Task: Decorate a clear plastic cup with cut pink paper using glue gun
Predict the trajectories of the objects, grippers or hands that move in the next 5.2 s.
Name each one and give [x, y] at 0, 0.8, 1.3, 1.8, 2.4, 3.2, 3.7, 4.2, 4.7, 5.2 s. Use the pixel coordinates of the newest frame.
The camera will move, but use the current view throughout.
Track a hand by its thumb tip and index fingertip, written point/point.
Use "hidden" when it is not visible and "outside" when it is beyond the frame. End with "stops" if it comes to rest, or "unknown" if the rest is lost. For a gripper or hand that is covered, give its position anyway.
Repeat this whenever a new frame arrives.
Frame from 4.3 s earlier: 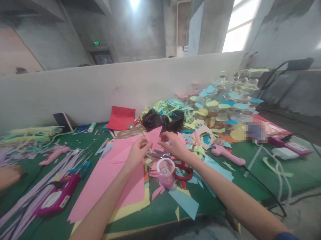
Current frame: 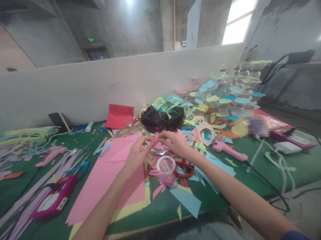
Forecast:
right hand: [158, 140]/[158, 141] [158, 142]/[159, 144] [157, 139]/[157, 140] [156, 139]/[156, 143] [158, 136]/[159, 141] [160, 135]/[158, 139] stops

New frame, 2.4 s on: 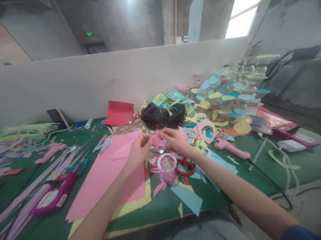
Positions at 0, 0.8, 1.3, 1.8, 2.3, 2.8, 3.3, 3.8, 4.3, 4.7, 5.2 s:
small pink paper piece: [156, 139] [156, 138] [157, 137] [156, 137] [155, 135] [155, 135] [157, 138] [157, 137] [152, 138] [145, 127] [139, 126]
red and yellow scissors: [178, 159] [178, 159] [178, 159] [178, 159] [178, 159] [178, 159] [178, 159] [178, 159] [178, 159] [178, 159] [171, 145]
left hand: [154, 138]/[152, 140] [152, 137]/[151, 139] [152, 136]/[152, 139] [152, 137]/[152, 140] [154, 139]/[155, 144] [153, 138]/[152, 142] [156, 144]/[159, 146] [152, 139]/[155, 141] [151, 138]/[149, 143] [147, 132]/[143, 135] [142, 131]/[141, 134]
right hand: [159, 133]/[159, 138] [161, 132]/[159, 136] [160, 131]/[159, 136] [160, 132]/[159, 137] [161, 130]/[159, 134] [161, 130]/[160, 136] [155, 141]/[156, 142] [159, 135]/[156, 140] [159, 136]/[160, 142] [176, 158]/[181, 154] [175, 150]/[179, 146]

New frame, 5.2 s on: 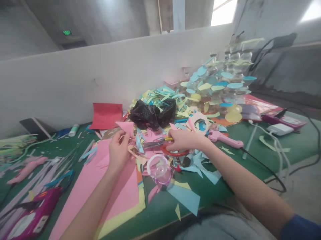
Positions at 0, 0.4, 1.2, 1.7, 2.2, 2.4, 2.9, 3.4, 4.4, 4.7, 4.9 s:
small pink paper piece: [126, 128] [119, 128] [130, 130] [130, 131] [131, 131] [130, 131] [133, 131] [135, 133] [136, 133] [135, 135] [133, 135]
red and yellow scissors: [165, 143] [158, 132] [155, 140] stops
left hand: [130, 133]/[130, 136] [124, 133]/[122, 137] [135, 135]/[133, 137] [135, 135]/[134, 138] [137, 135]/[136, 137] [138, 135]/[136, 138] [139, 136]/[137, 139] stops
right hand: [168, 149]/[172, 144] [154, 147]/[163, 133] [148, 150]/[158, 141] [149, 150]/[158, 141] [149, 148]/[159, 142] [150, 150]/[158, 141] [149, 150]/[159, 142] [148, 149]/[160, 142] [147, 150]/[158, 142] [147, 148]/[159, 142] [148, 147]/[160, 142]

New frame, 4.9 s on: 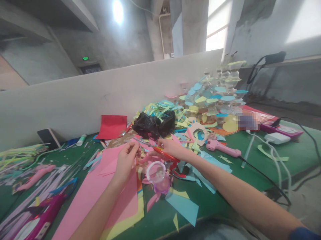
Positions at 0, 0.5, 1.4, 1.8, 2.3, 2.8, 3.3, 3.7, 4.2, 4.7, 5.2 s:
small pink paper piece: [135, 143] [123, 140] [129, 140] [138, 141] [151, 136] [155, 139] [146, 139] [146, 142] [139, 138] [141, 140] [142, 140]
red and yellow scissors: [154, 147] [159, 141] [162, 142] [162, 148] stops
pink glue gun: [220, 147] [220, 147] [220, 147] [220, 147] [220, 147] [220, 147] [220, 147] [220, 147] [220, 147] [219, 142] [225, 132]
left hand: [142, 142]/[139, 148] [126, 140]/[125, 144] [129, 139]/[127, 141] [138, 140]/[139, 140] [149, 146]/[151, 142] [154, 145]/[152, 139] [141, 138]/[141, 134] [144, 139]/[142, 137] [136, 137]/[135, 138] [139, 139]/[138, 139] [139, 138]/[138, 140]
right hand: [148, 154]/[160, 150] [152, 144]/[164, 144] [163, 147]/[166, 141] [157, 139]/[156, 142] [154, 142]/[156, 146] [151, 141]/[159, 146] [151, 143]/[159, 147] [153, 143]/[159, 149] [209, 134]/[208, 138] [220, 145]/[221, 145] [221, 138]/[222, 139]

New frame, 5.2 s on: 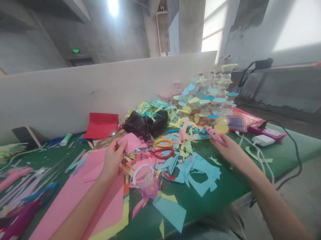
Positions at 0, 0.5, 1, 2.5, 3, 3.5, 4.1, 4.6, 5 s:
pink glue gun: [214, 135] [224, 127] [201, 140] [169, 168] [170, 169] [174, 173] [175, 179] [174, 178] [171, 185]
right hand: [212, 141]/[212, 141] [218, 134]/[218, 138] [207, 146]/[200, 151] [178, 174]/[191, 186] [178, 176]/[193, 187] [185, 179]/[200, 192] [185, 187]/[197, 197] [185, 188]/[201, 198] [183, 195]/[187, 201]

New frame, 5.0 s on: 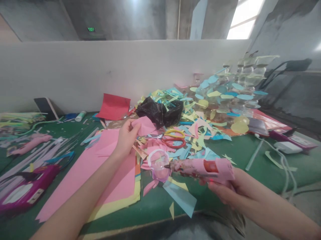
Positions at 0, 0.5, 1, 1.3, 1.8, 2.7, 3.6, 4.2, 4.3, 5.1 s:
small pink paper piece: [145, 125] [144, 125] [144, 126] [144, 126] [144, 125] [144, 125] [144, 125] [140, 121] [139, 119] [158, 151]
pink glue gun: [206, 169] [184, 165] [181, 163] [180, 164] [185, 165] [189, 165] [178, 150] [202, 140] [205, 139] [210, 146]
left hand: [141, 124]/[140, 124] [140, 123]/[139, 123] [140, 123]/[139, 124] [140, 123]/[139, 124] [140, 123]/[139, 124] [140, 123]/[139, 124] [139, 123]/[139, 123] [132, 116]/[134, 120] [131, 116]/[133, 120] [146, 144]/[143, 146]
right hand: [203, 182]/[203, 189] [182, 177]/[178, 181] [180, 176]/[179, 181] [179, 177]/[171, 174] [185, 177]/[188, 185] [189, 178]/[191, 186] [177, 159]/[196, 171] unknown

